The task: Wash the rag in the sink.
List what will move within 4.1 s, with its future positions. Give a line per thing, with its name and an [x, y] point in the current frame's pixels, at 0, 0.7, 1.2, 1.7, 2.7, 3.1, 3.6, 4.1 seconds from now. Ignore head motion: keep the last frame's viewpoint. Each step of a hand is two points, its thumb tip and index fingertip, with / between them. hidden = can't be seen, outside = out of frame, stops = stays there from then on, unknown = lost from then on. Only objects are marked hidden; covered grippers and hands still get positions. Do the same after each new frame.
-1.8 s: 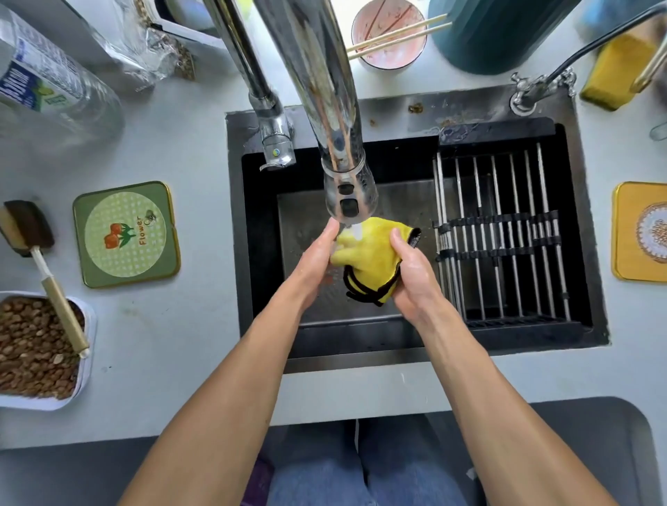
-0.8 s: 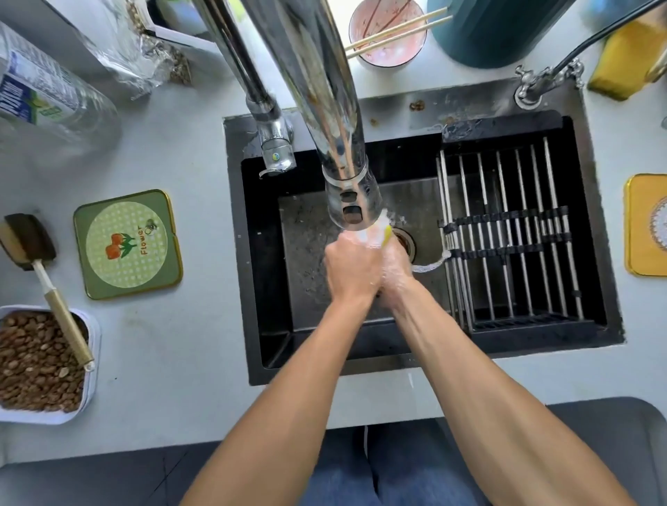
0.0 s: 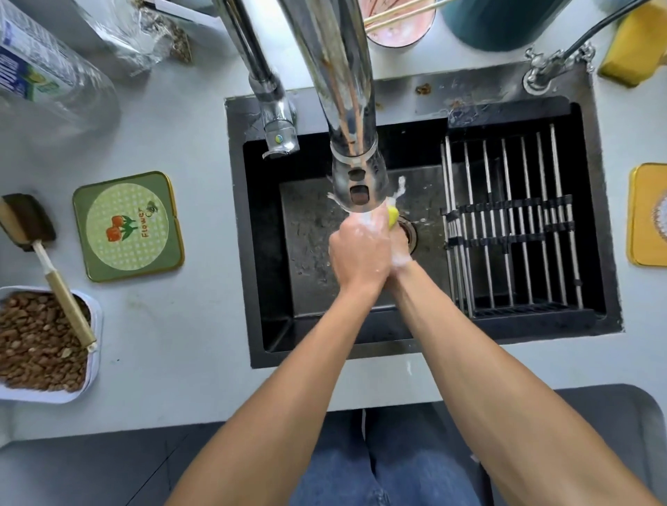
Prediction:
yellow rag with black trim: [391, 218] [361, 239] [356, 249] [369, 259] [353, 260] [358, 275] [361, 254] [371, 253]
left hand: [380, 203]/[385, 225] [328, 204]/[343, 212] [319, 208]/[311, 198] [274, 134]/[274, 133] [374, 283]/[379, 273] [384, 285]/[386, 292] [362, 291]/[343, 282] [360, 253]/[355, 240]
right hand: [380, 219]/[368, 229] [386, 192]/[366, 211] [368, 196]/[334, 218] [371, 204]/[347, 234] [368, 235]/[365, 252] [366, 275]/[352, 228] [371, 258]/[366, 237] [363, 285]/[383, 276]

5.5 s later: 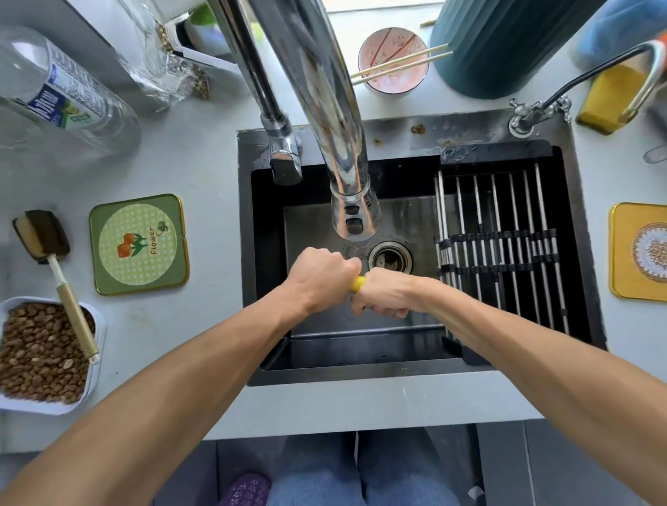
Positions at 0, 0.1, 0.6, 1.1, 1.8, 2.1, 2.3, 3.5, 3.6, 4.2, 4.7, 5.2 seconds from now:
yellow rag with black trim: [359, 283] [359, 278] [351, 279] [353, 307] [358, 276] [358, 275] [355, 278] [366, 288] [370, 297] [364, 327] [429, 374] [580, 438]
left hand: [343, 280]/[341, 272] [345, 279]/[342, 269] [364, 300]/[352, 303] [376, 334]/[353, 331] [344, 277]/[340, 268] [345, 276]/[339, 268] [342, 277]/[337, 269] [390, 318]/[362, 306] [393, 325]/[367, 312] [347, 320]/[367, 313] [430, 363]/[427, 338] [550, 440]/[536, 409]
right hand: [357, 312]/[367, 311] [358, 305]/[373, 303] [371, 288]/[358, 241] [353, 270]/[350, 267] [361, 302]/[375, 296] [351, 305]/[369, 296] [347, 309]/[368, 296] [382, 291]/[375, 279] [380, 290]/[383, 281] [390, 307]/[379, 303] [488, 344]/[453, 334] [663, 447]/[634, 445]

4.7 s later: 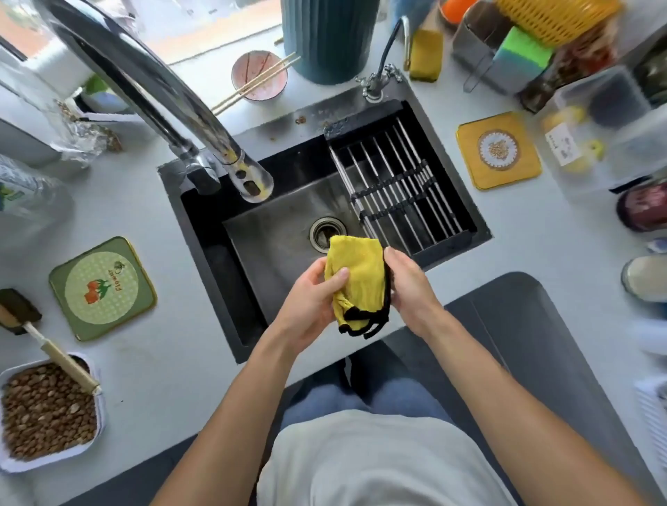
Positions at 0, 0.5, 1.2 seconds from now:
yellow rag with black trim: [357, 284] [468, 285] [526, 262]
left hand: [349, 272]/[348, 261] [451, 294]/[443, 283] [498, 229]/[494, 247]
right hand: [387, 246]/[367, 252] [508, 263]/[498, 272] [561, 255]/[556, 259]

